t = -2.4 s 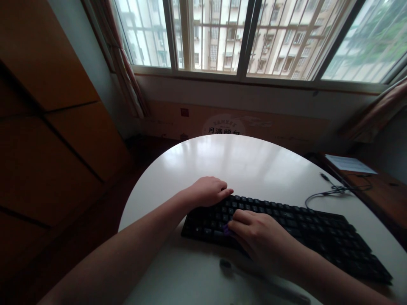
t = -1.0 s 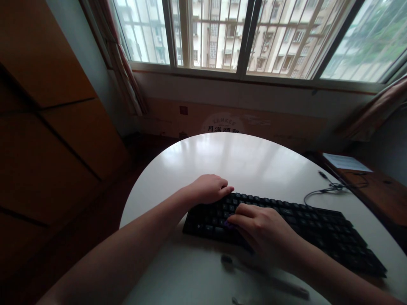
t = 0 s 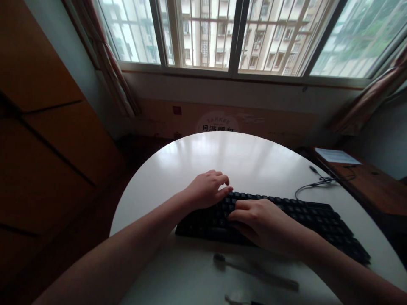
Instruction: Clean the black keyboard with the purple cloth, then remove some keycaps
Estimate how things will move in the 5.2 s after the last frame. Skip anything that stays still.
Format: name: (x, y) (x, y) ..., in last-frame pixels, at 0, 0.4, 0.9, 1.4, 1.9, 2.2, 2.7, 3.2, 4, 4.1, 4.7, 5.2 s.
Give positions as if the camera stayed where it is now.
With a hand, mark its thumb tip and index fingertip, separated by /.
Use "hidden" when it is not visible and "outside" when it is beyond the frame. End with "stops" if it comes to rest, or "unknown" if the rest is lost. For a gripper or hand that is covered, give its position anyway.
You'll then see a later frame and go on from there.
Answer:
purple cloth: (234, 225) (235, 229) (233, 223) (235, 226) (232, 228) (233, 229) (233, 227) (251, 208) (250, 193) (247, 194) (252, 187) (251, 191)
left hand: (232, 189)/(228, 188) (232, 195)/(233, 190) (232, 195)/(232, 191) (233, 194)/(232, 193) (233, 194)/(231, 194) (234, 194)/(231, 194) (232, 193)/(231, 193) (234, 189)/(235, 186) (236, 170)/(244, 179) (238, 173)/(242, 173) (245, 198)/(246, 184) (242, 190)/(244, 182)
right hand: (236, 224)/(232, 227) (237, 227)/(236, 235) (232, 222)/(235, 226) (236, 224)/(241, 228) (235, 226)/(237, 233) (237, 227)/(236, 232) (235, 223)/(238, 229) (258, 190)/(256, 189) (258, 175)/(252, 170) (258, 174)/(252, 169) (258, 183)/(252, 166) (261, 183)/(255, 164)

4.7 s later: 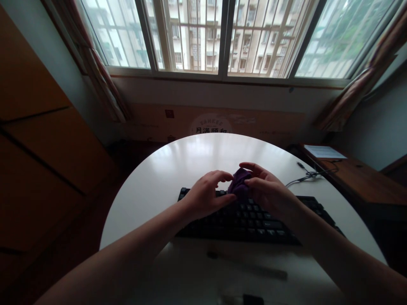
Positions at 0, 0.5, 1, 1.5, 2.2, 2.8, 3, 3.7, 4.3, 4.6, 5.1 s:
purple cloth: (240, 186) (239, 190) (245, 184) (250, 184) (250, 197) (248, 199) (248, 197) (234, 198) (285, 261) (237, 224) (239, 223)
left hand: (235, 197)/(235, 183) (231, 189)/(233, 182) (232, 195)/(231, 194) (231, 186)/(228, 186) (229, 189)/(225, 185) (237, 194)/(238, 188) (234, 190)/(229, 186) (232, 184)/(230, 182) (222, 186)/(226, 182) (220, 186)/(221, 181) (220, 188)/(222, 184)
right hand: (245, 181)/(241, 166) (248, 181)/(242, 164) (253, 180)/(246, 164) (262, 177)/(250, 165) (242, 185)/(241, 190) (240, 181)/(243, 194) (243, 177)/(243, 190) (232, 192)/(228, 191) (273, 249)/(263, 259) (241, 221)/(235, 220) (243, 220)/(241, 216)

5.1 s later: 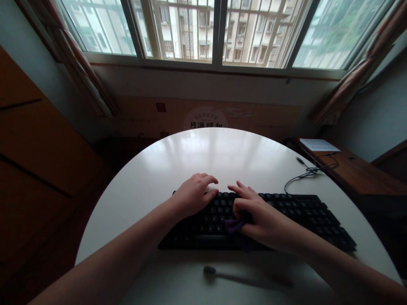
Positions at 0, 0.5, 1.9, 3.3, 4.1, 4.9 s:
purple cloth: (239, 230) (240, 229) (242, 227) (309, 275) (267, 221) (297, 219)
left hand: (216, 190)/(219, 185) (217, 191)/(219, 186) (216, 191)/(219, 186) (219, 195)/(221, 188) (233, 226)/(239, 194) (234, 223)/(237, 192)
right hand: (243, 226)/(241, 223) (241, 226)/(242, 223) (243, 226)/(241, 223) (314, 289)/(308, 280) (256, 216)/(247, 217) (257, 225)/(255, 227)

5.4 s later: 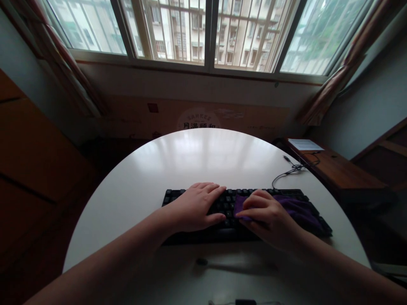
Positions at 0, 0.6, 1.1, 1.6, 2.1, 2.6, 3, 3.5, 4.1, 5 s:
right hand: (242, 220)/(236, 221) (245, 231)/(229, 226) (245, 236)/(231, 226) (246, 232)/(232, 227) (246, 233)/(232, 228) (245, 230)/(231, 225) (246, 227)/(233, 223) (250, 228)/(236, 224) (253, 232)/(240, 230) (252, 228)/(239, 226)

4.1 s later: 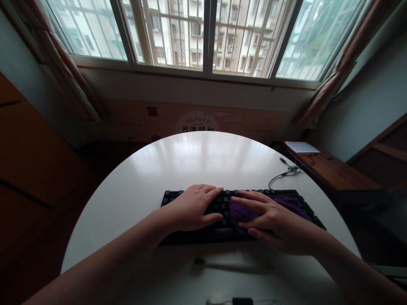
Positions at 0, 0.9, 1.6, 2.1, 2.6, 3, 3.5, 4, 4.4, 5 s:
purple cloth: (270, 209) (269, 207) (263, 206) (266, 205) (270, 206) (271, 206) (282, 192) (283, 198) (284, 204) (271, 225)
right hand: (250, 231)/(237, 230) (249, 228)/(236, 225) (261, 217)/(251, 219) (256, 224)/(243, 222) (256, 227)/(245, 227) (255, 226)/(245, 227) (292, 166)/(288, 172) unknown

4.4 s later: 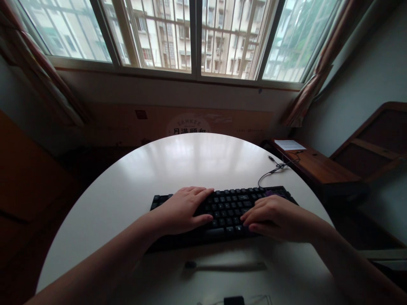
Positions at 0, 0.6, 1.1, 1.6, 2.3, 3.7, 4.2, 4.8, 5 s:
purple cloth: (270, 202) (260, 223) (258, 222) (259, 223) (267, 223) (368, 248) (307, 232) (281, 210) (279, 209)
left hand: (212, 219)/(216, 192) (212, 219)/(215, 192) (212, 219)/(216, 192) (212, 218)/(216, 191) (212, 219)/(215, 191) (201, 195)/(203, 175) (192, 183)/(193, 168) (197, 192)/(200, 176) (200, 195)/(203, 180)
right hand: (250, 231)/(245, 231) (260, 225)/(251, 227) (253, 225)/(248, 231) (252, 226)/(245, 229) (260, 222)/(260, 231) (395, 220)/(363, 214) (276, 214)/(270, 210) (272, 211)/(264, 188) (269, 210)/(264, 183)

